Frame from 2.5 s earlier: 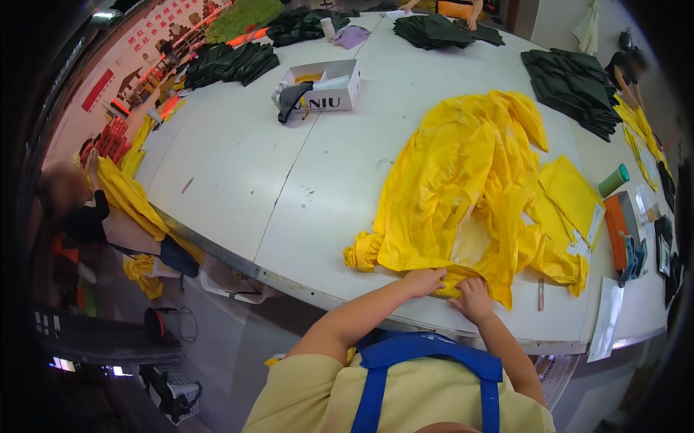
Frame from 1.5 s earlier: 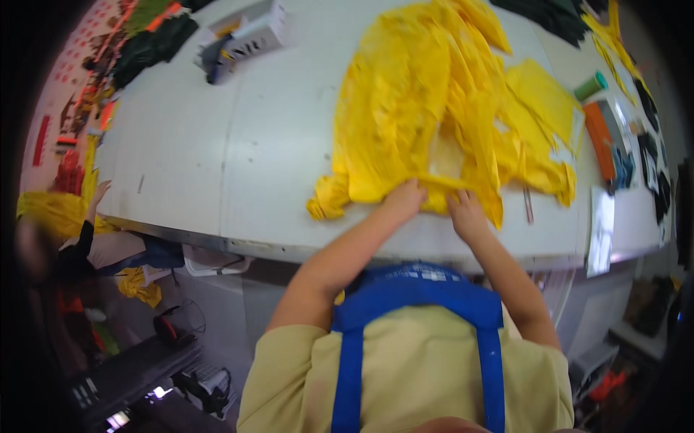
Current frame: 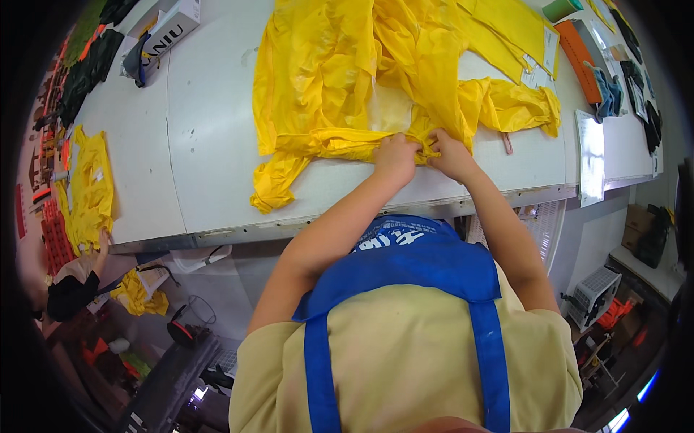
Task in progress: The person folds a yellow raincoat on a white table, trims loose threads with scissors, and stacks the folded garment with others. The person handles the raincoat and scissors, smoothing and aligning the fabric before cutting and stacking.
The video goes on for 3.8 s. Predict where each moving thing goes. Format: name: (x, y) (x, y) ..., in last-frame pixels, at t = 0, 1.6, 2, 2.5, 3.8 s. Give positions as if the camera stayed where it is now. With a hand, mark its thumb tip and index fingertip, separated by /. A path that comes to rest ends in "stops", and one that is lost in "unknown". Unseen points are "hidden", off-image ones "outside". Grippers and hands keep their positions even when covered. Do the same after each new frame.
yellow raincoat: (369, 81) (362, 83) (365, 85) (364, 80) (382, 94)
left hand: (413, 155)/(417, 149) (408, 157)/(403, 158) (334, 135)/(328, 137) (368, 173)/(364, 162) (334, 148)/(336, 113)
right hand: (434, 160)/(433, 139) (412, 161)/(423, 157) (443, 164)/(451, 159) (371, 147)/(365, 130) (509, 147)/(518, 139)

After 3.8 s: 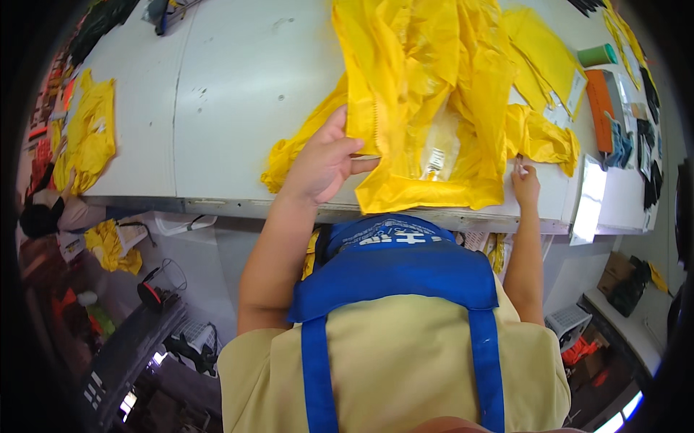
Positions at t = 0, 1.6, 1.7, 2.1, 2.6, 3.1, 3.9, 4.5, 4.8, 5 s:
yellow raincoat: (423, 97) (417, 87) (416, 87) (417, 89) (429, 90) (403, 93) (415, 101) (417, 106) (424, 94) (423, 95)
small thread scissors: (520, 166) (431, 160) (430, 160) (419, 162) hidden hidden (478, 118) (534, 134) (455, 175) (479, 146)
left hand: (363, 140)/(370, 105) (397, 135)/(390, 103) (397, 136)/(390, 104) (393, 136)/(390, 103) (410, 154)/(415, 123) (310, 180)/(292, 147) (344, 136)/(370, 132) (375, 159)/(355, 104) (389, 157)/(365, 114) (384, 158)/(367, 121)
right hand: (515, 173)/(525, 167) (431, 169)/(432, 148) (430, 171)/(431, 149) (422, 171)/(421, 150) (419, 149)/(421, 142) (397, 171)/(384, 157) (459, 135)/(442, 125) (482, 141)/(477, 116) (422, 173)/(427, 163) (445, 168)/(447, 154)

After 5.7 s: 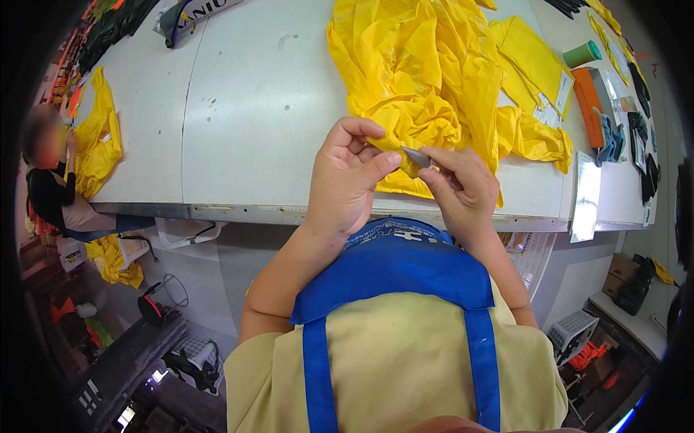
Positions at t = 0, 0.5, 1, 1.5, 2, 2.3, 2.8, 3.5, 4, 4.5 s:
yellow raincoat: (418, 87) (407, 98) (426, 87) (425, 80) (417, 87) (406, 91) (409, 96) stops
small thread scissors: (423, 160) (522, 166) (569, 148) (431, 200) (497, 119) (484, 132) (515, 117) (488, 167) (502, 158) (465, 219)
left hand: (398, 158)/(378, 128) (262, 129)/(224, 107) (463, 151)/(451, 129) (457, 137)/(470, 112) (419, 120)/(413, 102) (433, 181)/(422, 151) (413, 170)/(422, 135) (414, 179)/(421, 134) (419, 165)/(421, 148) (427, 164)/(423, 136)
right hand: (420, 176)/(430, 150) (528, 153)/(524, 154) (558, 143)/(559, 133) (437, 197)/(428, 178) (482, 137)/(474, 125) (464, 141)/(462, 128) (491, 152)/(490, 137) (461, 175)/(460, 165) (482, 164)/(483, 153) (438, 242)/(444, 205)

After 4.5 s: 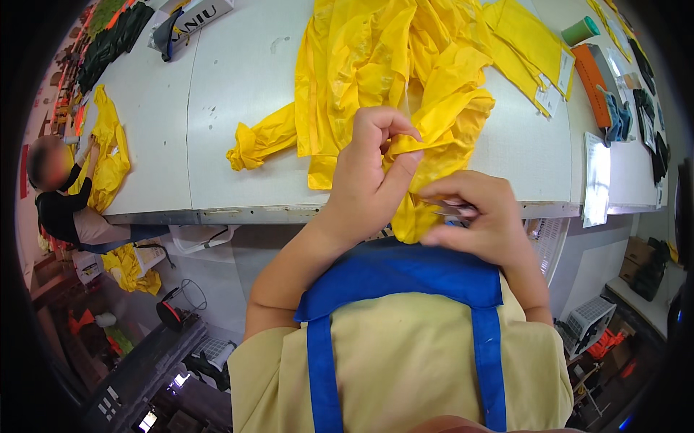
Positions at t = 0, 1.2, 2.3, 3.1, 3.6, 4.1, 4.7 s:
yellow raincoat: (385, 92) (382, 96) (384, 90) (387, 90) (387, 82) (396, 77) (455, 71)
small thread scissors: (453, 209) (417, 130) (444, 142) (438, 159) (526, 114) (446, 90) (374, 80)
left hand: (409, 154)/(400, 127) (410, 180)/(383, 134) (406, 163)/(396, 131) (406, 166)/(402, 136) (415, 168)/(409, 136) (325, 73)/(315, 59) (422, 164)/(429, 154)
right hand: (425, 235)/(431, 196) (404, 143)/(414, 114) (420, 154)/(423, 147) (431, 174)/(442, 149) (510, 121)/(502, 112) (585, 138)/(587, 137) (382, 82)/(384, 78)

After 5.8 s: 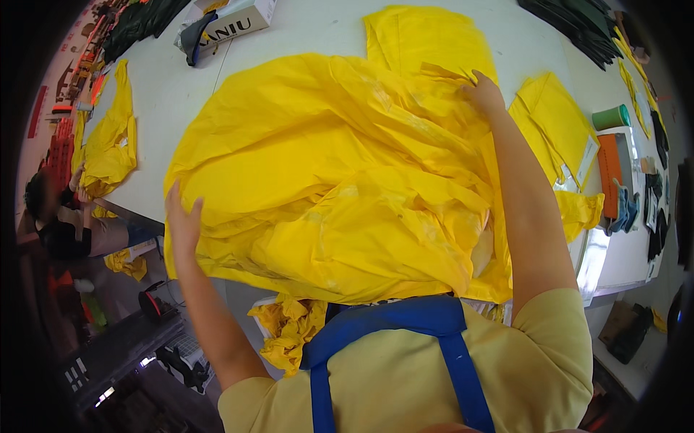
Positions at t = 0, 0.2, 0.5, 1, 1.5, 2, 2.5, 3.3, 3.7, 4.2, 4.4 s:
yellow raincoat: (342, 184) (348, 180) (379, 159) (351, 168) (324, 221) (327, 235) (299, 242) (311, 224) (296, 240) (251, 290) (243, 287)
small thread scissors: (471, 81) (471, 65) (647, 109) (599, 125) (564, 137) (540, 146) stops
left hand: (199, 199)/(179, 180) (285, 108)/(276, 69) (358, 71)/(377, 52) (162, 5)/(145, 3) (358, 248)/(348, 218) (336, 252)/(325, 235) (333, 258)/(330, 250) (292, 266)/(288, 260) (269, 288)/(266, 284) (231, 294)/(223, 296) (241, 289)/(232, 293)
right hand: (467, 85)/(473, 79) (470, 75)/(475, 70) (625, 112)/(629, 100) (586, 184)/(600, 177) (429, 268)/(422, 254) (520, 105)/(521, 95) (349, 284)/(347, 280) (317, 256)/(321, 251) (304, 249)/(311, 245) (261, 282)/(270, 273) (255, 291)/(263, 277)

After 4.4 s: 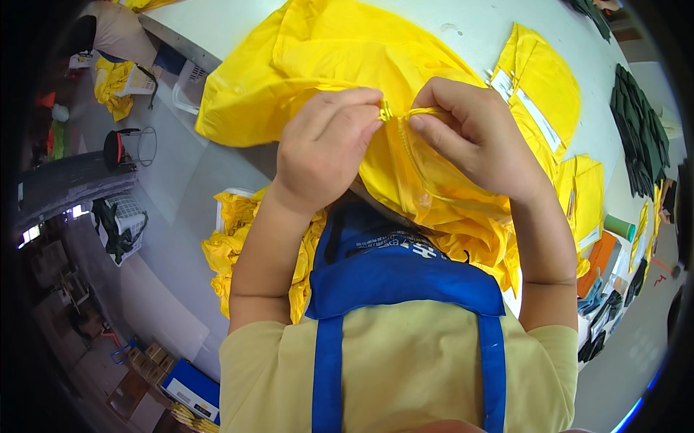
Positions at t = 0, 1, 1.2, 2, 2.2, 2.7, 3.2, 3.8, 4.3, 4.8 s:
yellow raincoat: (390, 114) (422, 123) (447, 138) (469, 158) (438, 147) (465, 164) (460, 160) (482, 158) (480, 162) (483, 167)
small thread scissors: (573, 201) (573, 201) (573, 201) (573, 201) (573, 201) (573, 198) (573, 195) (527, 228) (507, 229) (504, 225)
left hand: (372, 118)/(371, 110) (425, 166)/(411, 143) (369, 128)/(362, 121) (314, 78)/(319, 83) (326, 99)/(329, 105) (366, 105)/(378, 75) (461, 194)/(464, 165) (499, 177)/(504, 177) stops
right hand: (417, 125)/(426, 120) (436, 134)/(436, 116) (517, 187)/(541, 148) (536, 259)/(545, 238) (502, 210)/(498, 184) (569, 178)/(577, 175) (569, 199)/(569, 200) (507, 238)/(529, 217) (488, 237)/(510, 219) (488, 236)/(507, 218)

